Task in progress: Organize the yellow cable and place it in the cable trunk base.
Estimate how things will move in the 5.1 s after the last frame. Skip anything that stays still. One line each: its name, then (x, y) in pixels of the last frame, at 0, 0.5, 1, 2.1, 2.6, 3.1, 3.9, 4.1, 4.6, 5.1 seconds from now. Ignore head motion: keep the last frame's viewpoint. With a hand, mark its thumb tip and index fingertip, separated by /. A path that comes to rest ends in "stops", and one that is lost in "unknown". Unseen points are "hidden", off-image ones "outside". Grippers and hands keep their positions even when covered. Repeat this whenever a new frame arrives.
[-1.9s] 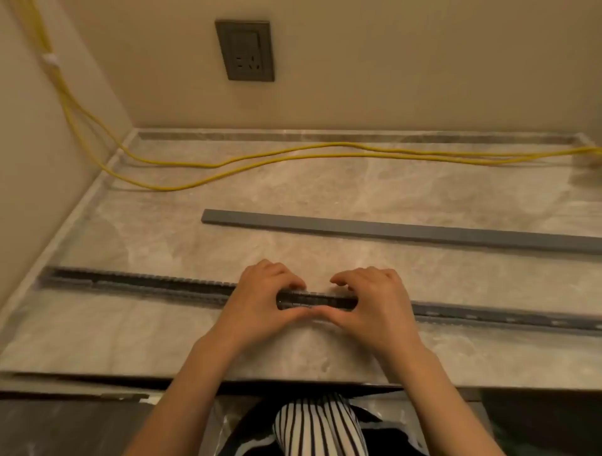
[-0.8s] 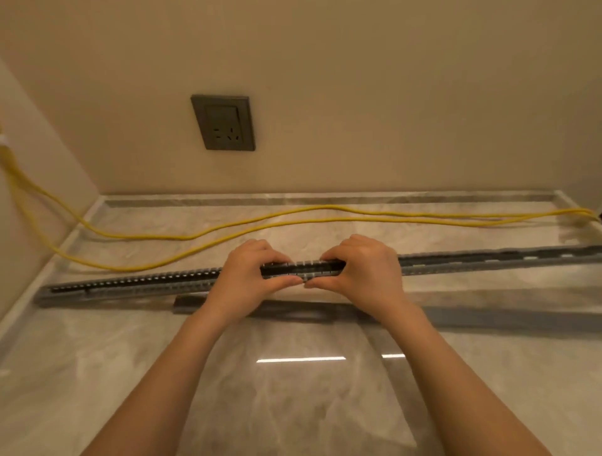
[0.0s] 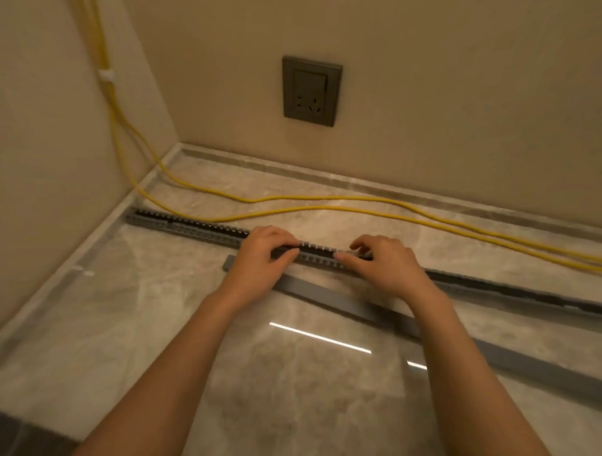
gray slotted cable trunk base: (339, 260) (210, 270) (196, 247) (224, 231) stops
yellow cable bundle: (292, 204) (292, 204) (292, 204) (292, 204) (309, 203) (323, 202) (327, 224) (325, 234) (311, 229) (303, 230)
left hand: (296, 248)/(300, 241) (183, 234)/(188, 218) (171, 243)/(171, 219) (159, 198)/(180, 165) (186, 175)/(170, 178) (147, 151)/(120, 160) (157, 203)/(166, 198) (155, 208)/(162, 202) (152, 217)/(162, 202) (175, 227)/(184, 202)
right hand: (335, 253)/(347, 246) (202, 228)/(219, 216) (208, 216)/(214, 195) (214, 210)/(236, 188) (213, 207)/(240, 182) (230, 177)/(248, 166) (233, 210)/(253, 213) (237, 218)/(250, 213) (223, 230)/(218, 210) (196, 237)/(206, 201)

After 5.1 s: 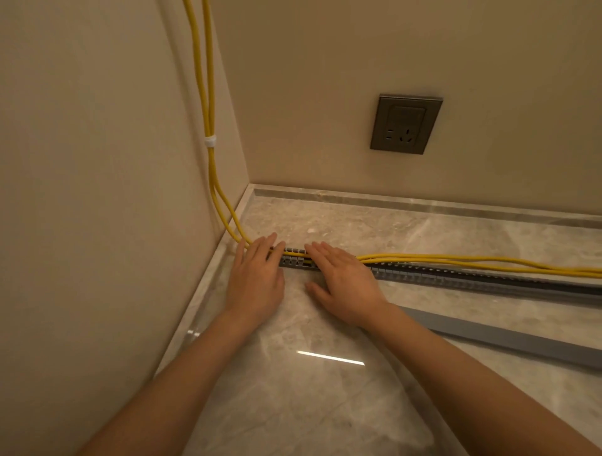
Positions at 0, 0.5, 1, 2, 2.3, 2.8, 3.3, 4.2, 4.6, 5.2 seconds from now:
gray slotted cable trunk base: (451, 279) (451, 279) (451, 279) (484, 286) (459, 285) (460, 283) (464, 274) (553, 287) stops
yellow cable bundle: (390, 258) (389, 259) (386, 260) (401, 268) (389, 266) (397, 268) (398, 270) (399, 265) (404, 266) (407, 272)
left hand: (277, 270)/(282, 242) (300, 276)/(303, 256) (306, 274)/(304, 262) (280, 277)/(282, 266) (259, 278)/(263, 268) (310, 279)/(310, 264) (331, 263)/(328, 264) (335, 257)/(335, 259) (415, 279)/(410, 261) (415, 281)/(411, 264)
right hand: (305, 278)/(307, 239) (310, 283)/(306, 244) (382, 257)/(377, 249) (341, 290)/(356, 252) (320, 292)/(336, 251) (331, 291)/(337, 253) (347, 283)/(340, 259) (436, 269)/(416, 256) (437, 285)/(428, 275) (442, 281)/(421, 259)

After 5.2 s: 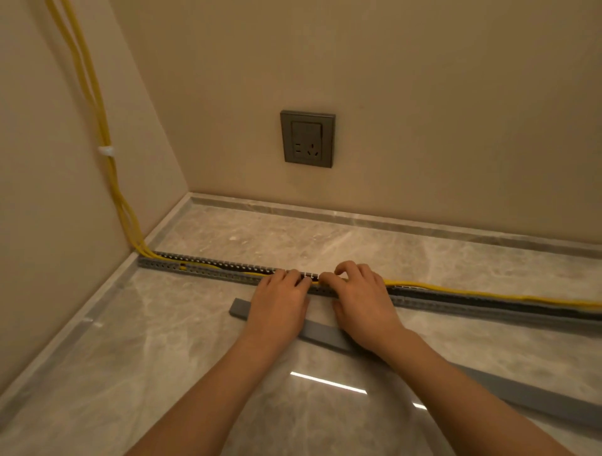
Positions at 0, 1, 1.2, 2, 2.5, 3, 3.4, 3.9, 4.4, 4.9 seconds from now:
yellow cable bundle: (316, 282) (353, 284) (366, 285) (371, 290) (372, 292) (380, 294) (437, 297) (463, 297) (474, 304) (471, 306)
left hand: (307, 290)/(311, 274) (347, 289)/(347, 279) (352, 287)/(353, 281) (360, 284)/(350, 285) (362, 285)/(353, 286) (374, 288)/(359, 285) (437, 303)/(425, 289) (465, 311)/(453, 294) (463, 317)/(452, 298) (468, 320)/(452, 298)
right hand: (335, 292)/(319, 269) (363, 294)/(360, 265) (395, 293)/(394, 266) (409, 298)/(409, 291) (404, 312)/(395, 284) (403, 324)/(395, 279) (442, 311)/(428, 287) (526, 301)/(521, 283) (532, 305)/(539, 301) (531, 327)/(520, 302)

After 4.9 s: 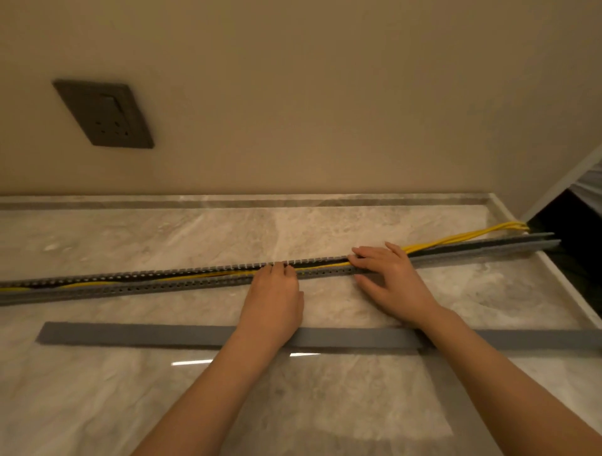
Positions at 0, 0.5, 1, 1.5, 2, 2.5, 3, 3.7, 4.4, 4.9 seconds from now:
yellow cable bundle: (309, 269) (344, 266) (375, 263) (378, 263) (379, 262) (391, 259) (417, 253) (421, 256) (421, 257) (356, 267)
left hand: (303, 283)/(293, 266) (346, 282)/(335, 266) (372, 286)/(353, 260) (366, 289)/(356, 266) (374, 287)/(356, 270) (386, 265)/(365, 268) (415, 257)/(403, 249) (409, 279)/(408, 278) (413, 260)/(401, 263) (415, 257)/(404, 267)
right hand: (356, 276)/(348, 256) (356, 283)/(343, 248) (402, 284)/(387, 245) (410, 278)/(404, 243) (411, 261)/(404, 243) (435, 256)/(424, 239) (433, 257)/(431, 239) (443, 259)/(443, 256) (448, 261)/(428, 243) (444, 279)/(428, 243)

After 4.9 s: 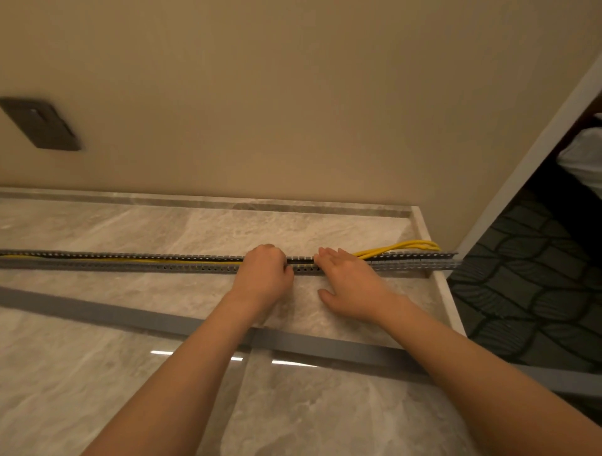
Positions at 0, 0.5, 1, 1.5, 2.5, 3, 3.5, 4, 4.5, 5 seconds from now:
yellow cable bundle: (221, 263) (330, 258) (358, 256) (363, 260) (358, 260) stops
left hand: (288, 260)/(282, 270) (318, 254)/(311, 259) (333, 261)/(330, 266) (341, 264)/(338, 267) (340, 262)/(334, 269) (341, 265)/(333, 266) stops
right hand: (315, 285)/(311, 248) (371, 257)/(363, 238) (406, 266)/(408, 251) (406, 267)/(416, 252) (460, 224)/(430, 261) (442, 233)/(440, 251) (447, 238)/(441, 252) (453, 239)/(448, 258) (417, 244)/(416, 231) (361, 291)/(368, 242)

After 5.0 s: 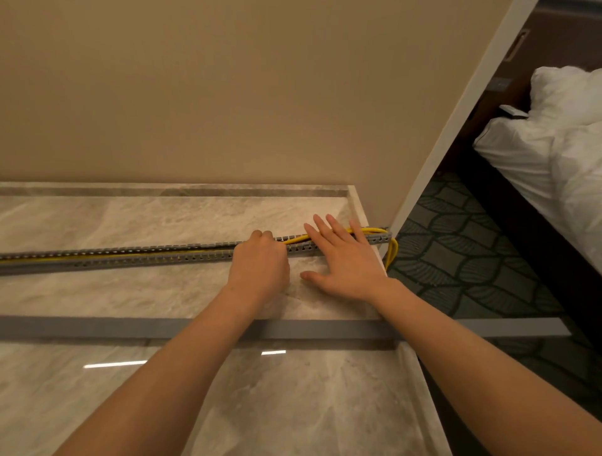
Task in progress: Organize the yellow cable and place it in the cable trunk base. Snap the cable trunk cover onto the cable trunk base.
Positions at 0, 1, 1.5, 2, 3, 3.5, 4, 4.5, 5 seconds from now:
yellow cable bundle: (292, 240) (290, 240) (192, 251) outside stops
flat gray cable trunk cover: (259, 329) (259, 329) (259, 329) (259, 329) (259, 329) (259, 329) (124, 306) (141, 335) (150, 335)
left hand: (281, 249)/(272, 250) (275, 258)/(273, 244) (276, 260)/(274, 239) (270, 259)/(271, 240) outside outside outside outside outside
right hand: (301, 270)/(305, 220) (342, 251)/(337, 231) (332, 251)/(332, 231) (330, 261)/(327, 250) outside outside outside outside outside

